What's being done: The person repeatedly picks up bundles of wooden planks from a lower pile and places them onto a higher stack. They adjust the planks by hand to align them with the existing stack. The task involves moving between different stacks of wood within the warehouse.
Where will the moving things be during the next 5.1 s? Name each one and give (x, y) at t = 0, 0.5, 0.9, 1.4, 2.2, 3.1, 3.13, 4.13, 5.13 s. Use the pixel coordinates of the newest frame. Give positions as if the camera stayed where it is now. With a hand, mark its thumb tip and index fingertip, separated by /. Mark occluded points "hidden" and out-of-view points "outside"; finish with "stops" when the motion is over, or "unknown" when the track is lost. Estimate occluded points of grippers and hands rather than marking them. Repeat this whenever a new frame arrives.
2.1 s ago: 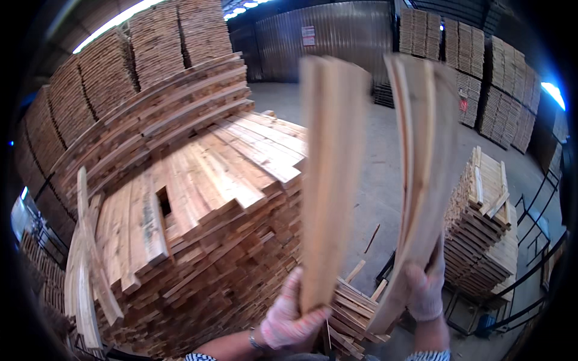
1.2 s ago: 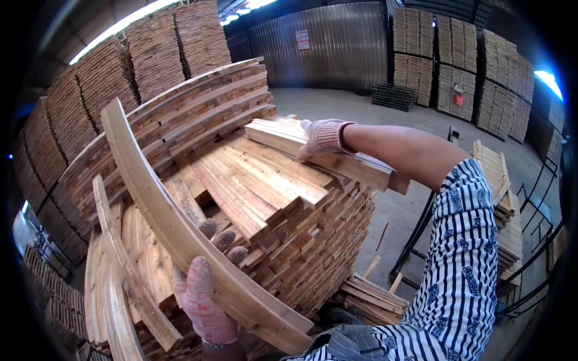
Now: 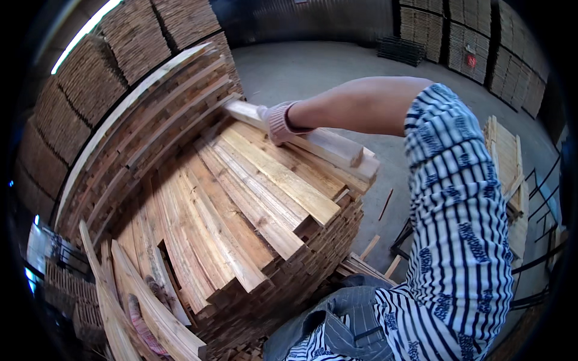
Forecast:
pair of long wooden planks: (149, 307) (154, 302) (157, 301) (159, 305) (145, 329) (137, 335) (136, 334) (155, 345) (144, 343)
bundle of wooden planks: (303, 140) (302, 132) (307, 125) (308, 130) (289, 135) stops
narrow pale wooden plank: hidden hidden hidden hidden (372, 244) (282, 244) (280, 245) (248, 233) (248, 233)
left hand: (130, 297)/(142, 282) (133, 290)/(153, 280) (132, 289)/(151, 279) (135, 283)/(157, 274) (132, 329)/(136, 298) (162, 358)/(142, 325) (161, 358)/(141, 325) (157, 354)/(156, 325) (162, 360)/(140, 325)
right hand: (277, 148)/(270, 120) (281, 126)/(283, 111) (284, 124)/(282, 104) (283, 128)/(288, 108) (387, 215)/(391, 197) (285, 226)/(333, 209) (286, 230)/(328, 209) (210, 291)/(189, 274) (193, 288)/(178, 263)

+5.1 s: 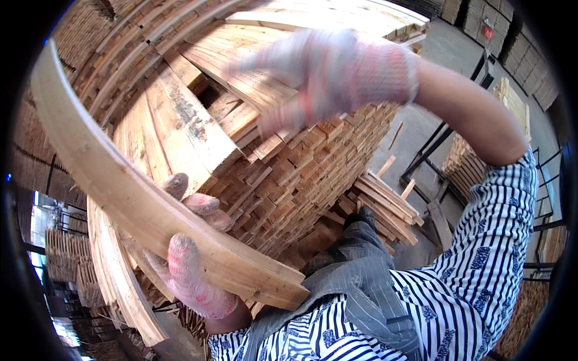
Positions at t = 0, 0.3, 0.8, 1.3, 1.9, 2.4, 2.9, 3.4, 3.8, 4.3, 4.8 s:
pair of long wooden planks: (140, 212) (178, 131) (103, 223) (99, 295) (112, 230) (110, 212) (113, 212) (74, 176) (119, 116) (133, 107) (140, 105)
narrow pale wooden plank: (289, 20) (301, 21) (151, 141) (119, 188) (132, 182) outside (124, 9) outside (259, 18) stops
pair of wooden slats: (109, 228) (109, 228) (114, 235) (119, 242) (138, 226) (104, 26) (105, 26) outside (229, 44) (222, 51) (229, 53)
left hand: (178, 234)/(139, 188) (215, 219)/(147, 180) outside/(104, 319) (67, 330)/(66, 306) (83, 231)/(91, 214) (106, 202)/(84, 186) (117, 195)/(94, 189) (77, 184)/(66, 161) (109, 133)/(104, 111) (129, 105)/(133, 101) (123, 118)/(125, 110)
right hand: (262, 88)/(245, 53) (304, 29)/(305, 8) (91, 122)/(103, 105) (100, 206)/(104, 187) (117, 180)/(107, 173) unknown

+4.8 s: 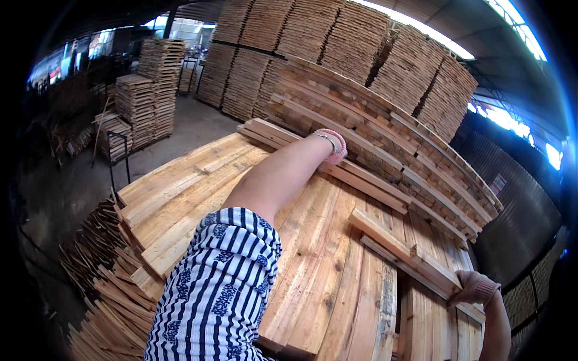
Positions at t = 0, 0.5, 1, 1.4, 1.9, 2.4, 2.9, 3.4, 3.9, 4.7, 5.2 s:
pair of long wooden planks: (325, 162) (333, 167) (323, 160) (330, 161) (306, 154) stops
narrow pale wooden plank: (443, 273) (449, 267) (451, 244) (457, 247) (440, 301) (475, 269) outside (113, 287) hidden hidden hidden
pair of wooden slats: (411, 264) (420, 257) (428, 240) (440, 243) (441, 259) stops
pair of pale wooden slats: hidden hidden hidden hidden (369, 143) (261, 70) (42, 278) (93, 271) (167, 351) outside outside
left hand: (319, 158)/(324, 155) (312, 166)/(330, 154) (316, 164)/(323, 146) (314, 165)/(323, 147) (343, 150)/(356, 133) (269, 90)/(261, 86) unknown
right hand: (448, 309)/(455, 288) (453, 294)/(455, 275) (444, 260)/(443, 247) (447, 252)/(446, 247) (441, 317)/(452, 290) (477, 290)/(476, 277) unknown

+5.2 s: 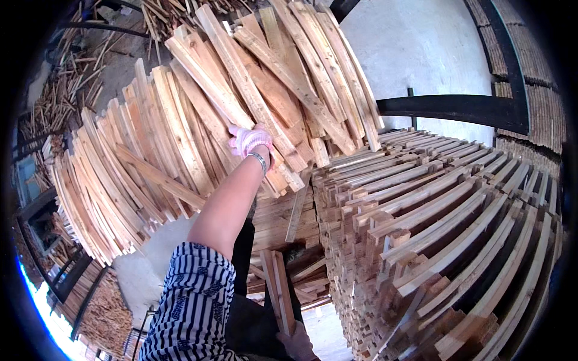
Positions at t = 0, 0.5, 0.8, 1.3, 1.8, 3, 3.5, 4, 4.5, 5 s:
pair of pale wooden slats: (282, 302) (290, 293) (311, 276) hidden hidden hidden hidden hidden hidden hidden
small bundle of wooden planks: (230, 110) (225, 137) (200, 246) hidden hidden hidden hidden hidden hidden hidden
left hand: (261, 127)/(233, 132) (252, 146)/(255, 148) (255, 276)/(236, 255) unknown
right hand: (276, 335)/(296, 323) (286, 329)/(305, 315) (300, 318)/(310, 295) unknown

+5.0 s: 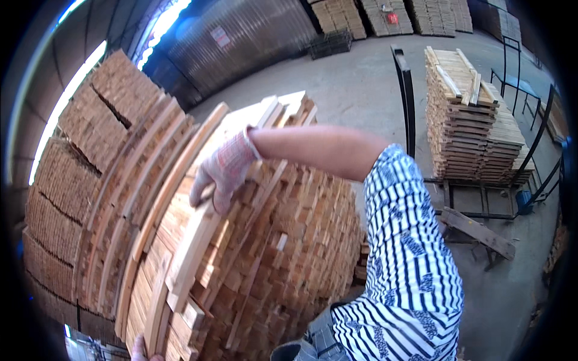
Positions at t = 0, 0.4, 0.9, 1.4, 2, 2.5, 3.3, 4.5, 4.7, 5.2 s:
pair of pale wooden slats: (212, 203) (217, 196) (226, 172) (207, 202) stops
small bundle of wooden planks: (155, 316) (160, 313) (162, 305) (169, 316) (154, 336) hidden hidden hidden hidden hidden
left hand: (156, 358)/(141, 337) (160, 359)/(144, 337) (160, 359)/(143, 338) outside/(145, 340) (159, 347)/(124, 332) outside (426, 358)/(422, 355) outside/(454, 360) outside outside
right hand: (223, 216)/(195, 203) (235, 208)/(209, 199) (223, 188)/(210, 173) (242, 116)/(263, 100) (244, 360)/outside unknown

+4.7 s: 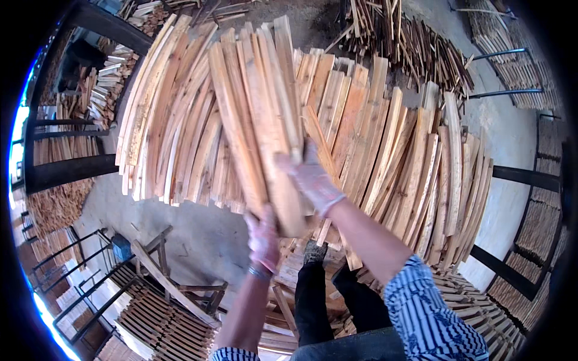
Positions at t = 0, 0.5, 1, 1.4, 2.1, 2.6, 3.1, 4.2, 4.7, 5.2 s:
large bundle of wooden planks: (262, 131) (295, 133) (332, 183) (381, 278) (407, 304) (448, 316) hidden hidden hidden hidden
left hand: (266, 208)/(246, 210) (293, 159)/(271, 159) (327, 210)/(316, 201) (369, 295)/(310, 260) (392, 265)/(391, 259) (437, 322)/(387, 288) unknown
right hand: (274, 156)/(309, 142) (324, 153)/(335, 134) (364, 227)/(368, 199) (389, 288)/(379, 263) (424, 275)/(394, 278) (465, 318)/(452, 273) unknown

